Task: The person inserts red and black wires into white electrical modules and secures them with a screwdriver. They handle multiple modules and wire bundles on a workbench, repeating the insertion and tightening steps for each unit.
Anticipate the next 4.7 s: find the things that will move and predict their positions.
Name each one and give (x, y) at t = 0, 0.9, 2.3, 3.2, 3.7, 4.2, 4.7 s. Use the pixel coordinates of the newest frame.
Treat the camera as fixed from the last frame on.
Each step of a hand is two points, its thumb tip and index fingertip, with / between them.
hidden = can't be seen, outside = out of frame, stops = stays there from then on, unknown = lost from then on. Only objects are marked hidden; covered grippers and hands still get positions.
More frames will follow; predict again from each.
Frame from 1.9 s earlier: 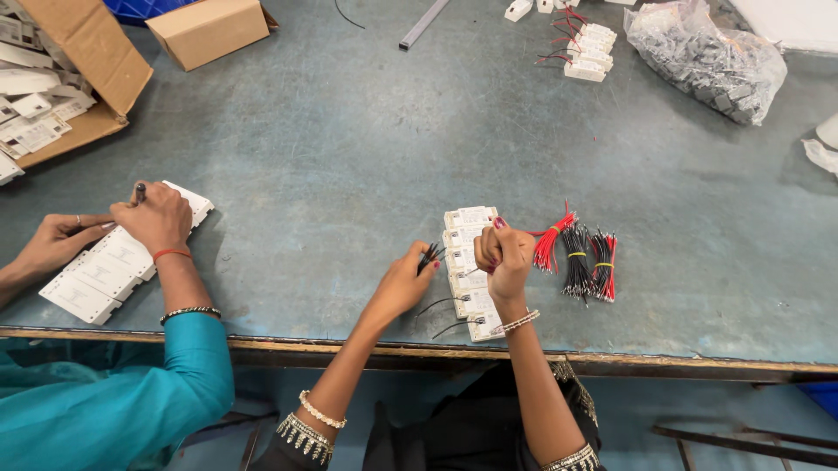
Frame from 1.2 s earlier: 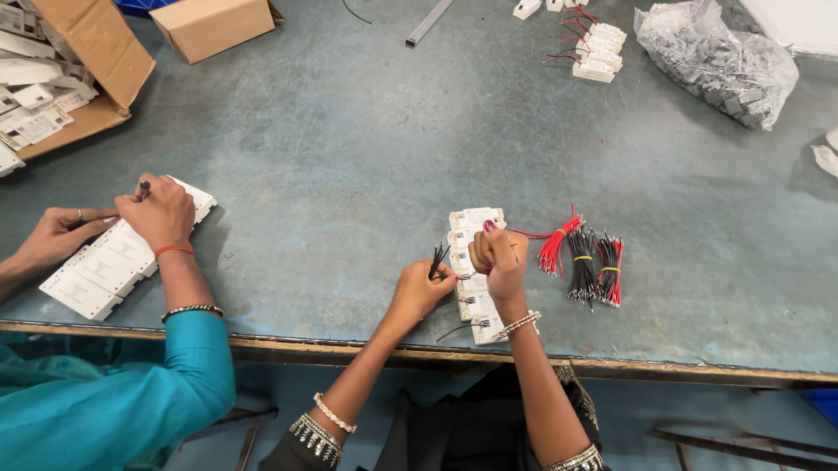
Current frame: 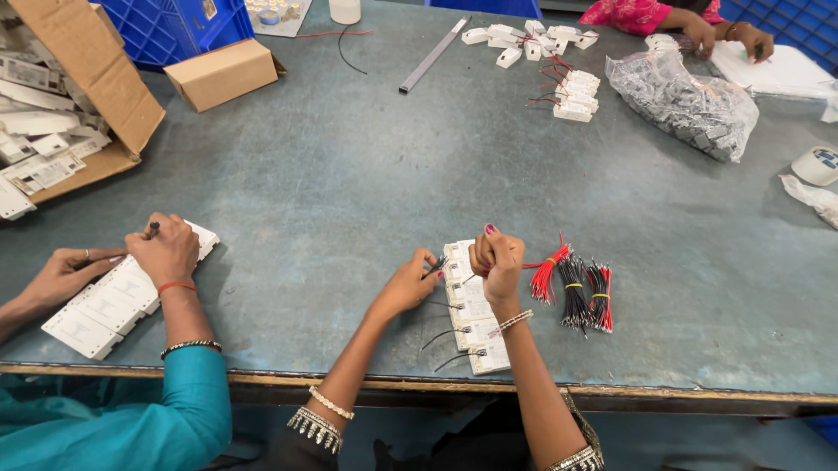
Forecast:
small bunch of black wires: (435, 267) (423, 272) (432, 268) (436, 269) (437, 270) (438, 274) (388, 205)
left hand: (439, 273)/(432, 264) (443, 287)/(441, 285) (448, 290)/(440, 290) (452, 288)/(444, 289) (454, 285)/(451, 285) (453, 288)/(449, 288) (397, 216)/(406, 220)
right hand: (493, 228)/(497, 262) (472, 230)/(481, 263) (477, 230)/(483, 264) (474, 231)/(483, 263) (476, 230)/(484, 261) (475, 232)/(483, 264) (493, 227)/(500, 260)

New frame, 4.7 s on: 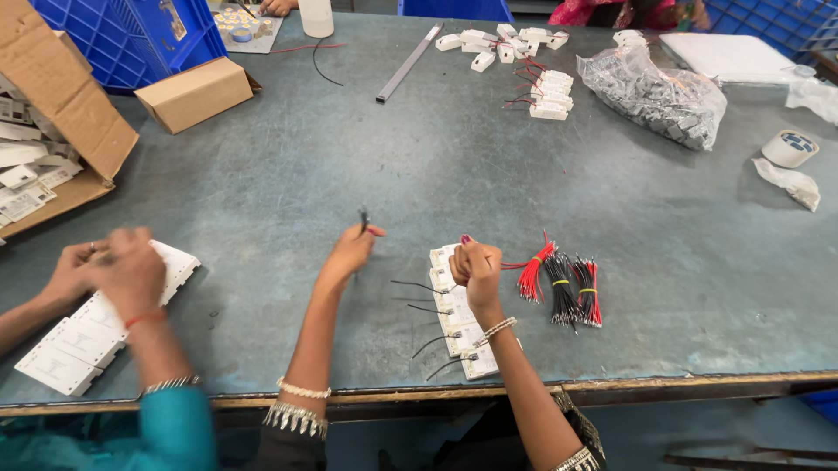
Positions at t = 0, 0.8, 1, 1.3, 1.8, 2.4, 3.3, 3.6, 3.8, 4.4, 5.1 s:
yellow-handled screwdriver: (457, 284) (441, 257) (435, 257) (436, 257) (436, 257) (437, 261) (441, 259) stops
small bunch of black wires: (364, 222) (415, 260) (415, 258) (414, 255) (417, 257) (421, 261) (421, 259) (423, 259) (426, 262) (429, 261) (390, 246)
left hand: (374, 234)/(384, 236) (422, 276)/(412, 276) (422, 274)/(411, 275) (421, 272)/(408, 276) (425, 274)/(413, 278) (429, 277)/(417, 281) (428, 277)/(418, 279) (429, 276)/(419, 279) (430, 277)/(421, 279) (432, 276)/(425, 274) (401, 250)/(400, 257)
right hand: (469, 239)/(479, 272) (452, 212)/(461, 244) (445, 217)/(455, 248) (446, 218)/(456, 248) (443, 219)/(457, 248) (443, 220)/(456, 249) (452, 221)/(464, 249) (452, 220)/(464, 248) (452, 219)/(464, 248) (448, 220)/(461, 250) (466, 216)/(475, 246)

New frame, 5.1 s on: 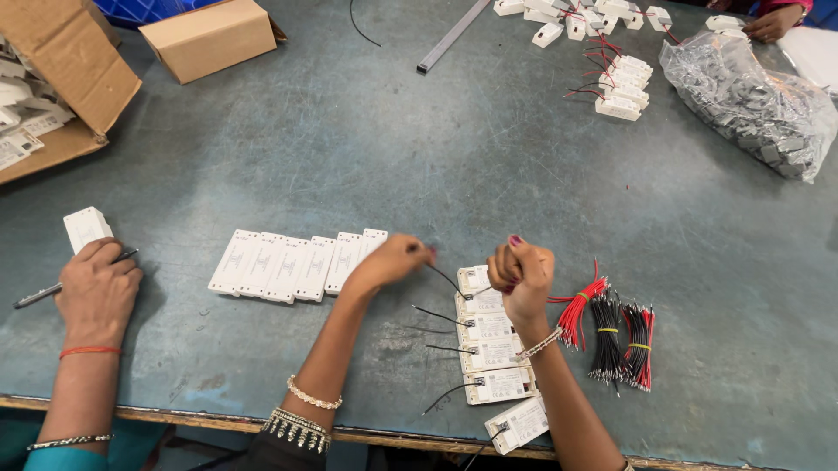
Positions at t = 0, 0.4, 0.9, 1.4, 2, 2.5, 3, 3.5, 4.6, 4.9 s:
yellow-handled screwdriver: (490, 288) hidden hidden hidden hidden hidden (496, 275) (640, 333) hidden hidden
small bunch of black wires: (419, 249) (449, 253) (446, 253) (449, 256) (453, 261) (397, 198) (477, 247) (625, 326) hidden hidden
left hand: (431, 256)/(428, 262) (455, 260)/(451, 256) (457, 268)/(450, 265) (458, 272)/(452, 269) (461, 277)/(456, 274) (405, 203)/(416, 220) (466, 243)/(498, 242) (473, 261)/(499, 260) (485, 277)/(505, 275) (487, 283)/(507, 281)
right hand: (522, 241)/(526, 278) (518, 247)/(516, 278) (520, 251)/(520, 283) (514, 240)/(516, 274) (511, 241)/(515, 276) (523, 228)/(525, 266) (480, 266)/(480, 256) (625, 332)/(622, 344) (573, 300)/(587, 317) (569, 298)/(585, 315)

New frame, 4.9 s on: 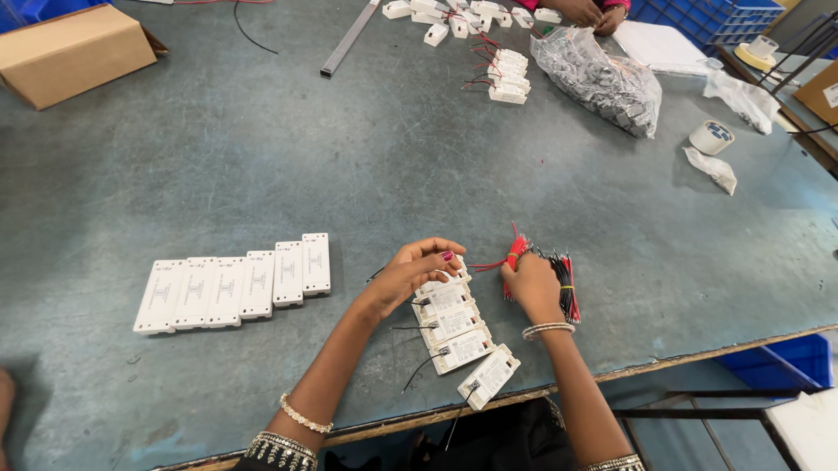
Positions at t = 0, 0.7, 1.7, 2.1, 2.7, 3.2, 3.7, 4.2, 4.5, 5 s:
yellow-handled screwdriver: hidden (497, 278) (518, 283) (508, 284) (502, 282) (493, 272) (491, 273) (492, 274) (487, 279) (490, 282)
banded bundle of red wires: (515, 256) (467, 253) (474, 271) (463, 274) (462, 272) (460, 270) (460, 270) (463, 269) (458, 273) (460, 276)
small bunch of red wires: hidden hidden (430, 229) (371, 214) (426, 238) (422, 236) (413, 239) (418, 244) (411, 240) (417, 245)
left hand: (448, 257)/(462, 254) (461, 271)/(463, 272) (437, 240)/(454, 245) (377, 208)/(394, 219) (448, 253)/(448, 258) (446, 249)/(447, 255) (443, 248)/(443, 256) (447, 254)/(447, 262) (440, 246)/(441, 255) (447, 258)/(444, 266)
right hand: (505, 264)/(520, 276) (468, 274)/(478, 271) (488, 279)/(483, 279) (479, 282)/(475, 284) (477, 280)/(473, 282) (470, 260)/(468, 276) (466, 264)/(464, 276) (468, 263)/(467, 275) (461, 269)/(457, 277) (464, 270)/(463, 281)

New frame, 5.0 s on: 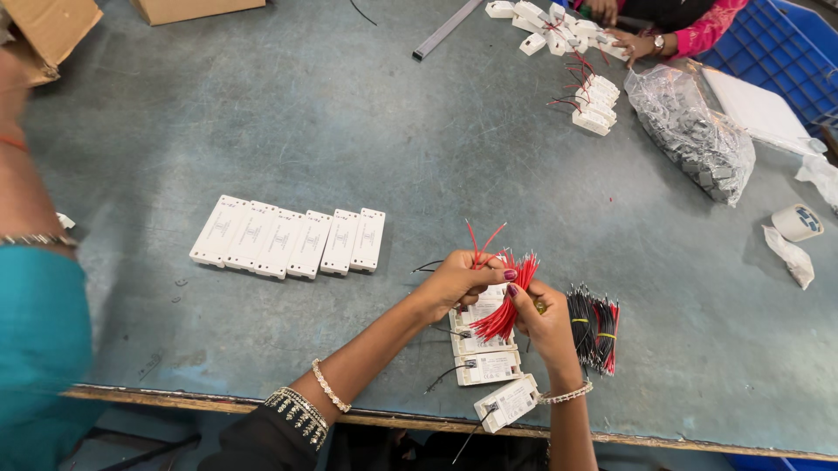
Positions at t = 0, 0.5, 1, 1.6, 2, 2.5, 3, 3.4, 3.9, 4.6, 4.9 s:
yellow-handled screwdriver: (540, 309) (538, 299) (539, 297) (536, 293) (539, 299) (561, 299) (601, 399) (542, 440) (538, 432) outside outside
banded bundle of red wires: (513, 294) (511, 287) (513, 286) (510, 281) (513, 288) (552, 302) stops
small bunch of red wires: (479, 253) (491, 250) (489, 245) (486, 239) (472, 227) (413, 208) (454, 231) (462, 260) (445, 226) outside outside
left hand: (506, 273)/(500, 280) (501, 263)/(503, 269) (502, 259)/(503, 268) (495, 247)/(506, 263) (473, 227)/(486, 244) (398, 188)/(408, 195) (468, 245)/(455, 244) (470, 279)/(466, 263) (441, 215)/(455, 235) outside outside
right hand: (516, 290)/(511, 300) (517, 280)/(512, 291) (520, 278)/(512, 291) (512, 277)/(507, 286) (513, 283)/(505, 291) (543, 293)/(553, 301) (563, 401)/(564, 363) (506, 427)/(526, 389) (502, 418)/(524, 387) outside/(592, 409) outside/(551, 453)

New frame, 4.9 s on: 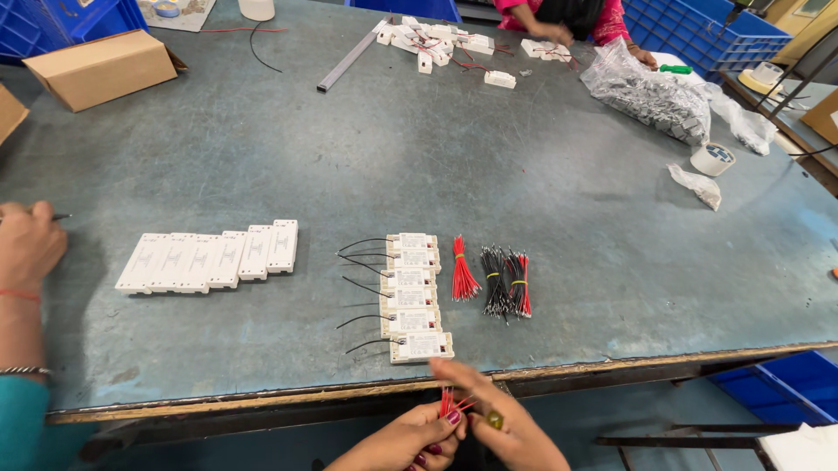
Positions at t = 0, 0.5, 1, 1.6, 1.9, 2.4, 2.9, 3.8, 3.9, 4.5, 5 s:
yellow-handled screwdriver: (494, 420) (490, 415) (499, 325) (445, 311) (434, 312) (428, 311) stops
small bunch of red wires: (449, 408) (439, 397) (392, 310) (389, 324) (390, 326) (387, 326) (385, 326) (391, 317) (392, 317) (398, 319) (304, 286)
left hand: (455, 419)/(457, 436) (444, 396)/(446, 419) (397, 312)/(383, 305) (398, 327)/(394, 322) (406, 326)/(395, 328) (399, 328)/(395, 329) (396, 332)/(392, 331) (401, 331)/(392, 333) (402, 332)/(391, 338) (407, 333)/(394, 337) (315, 292)/(307, 302)
right hand: (477, 430)/(438, 368) (461, 413)/(436, 367) (531, 295)/(514, 313) (470, 277)/(467, 310) (464, 274)/(462, 309) (456, 275)/(457, 309) (441, 280)/(445, 314) (439, 278)/(446, 308) (439, 278)/(446, 308) (434, 277)/(442, 307) (443, 274)/(449, 305)

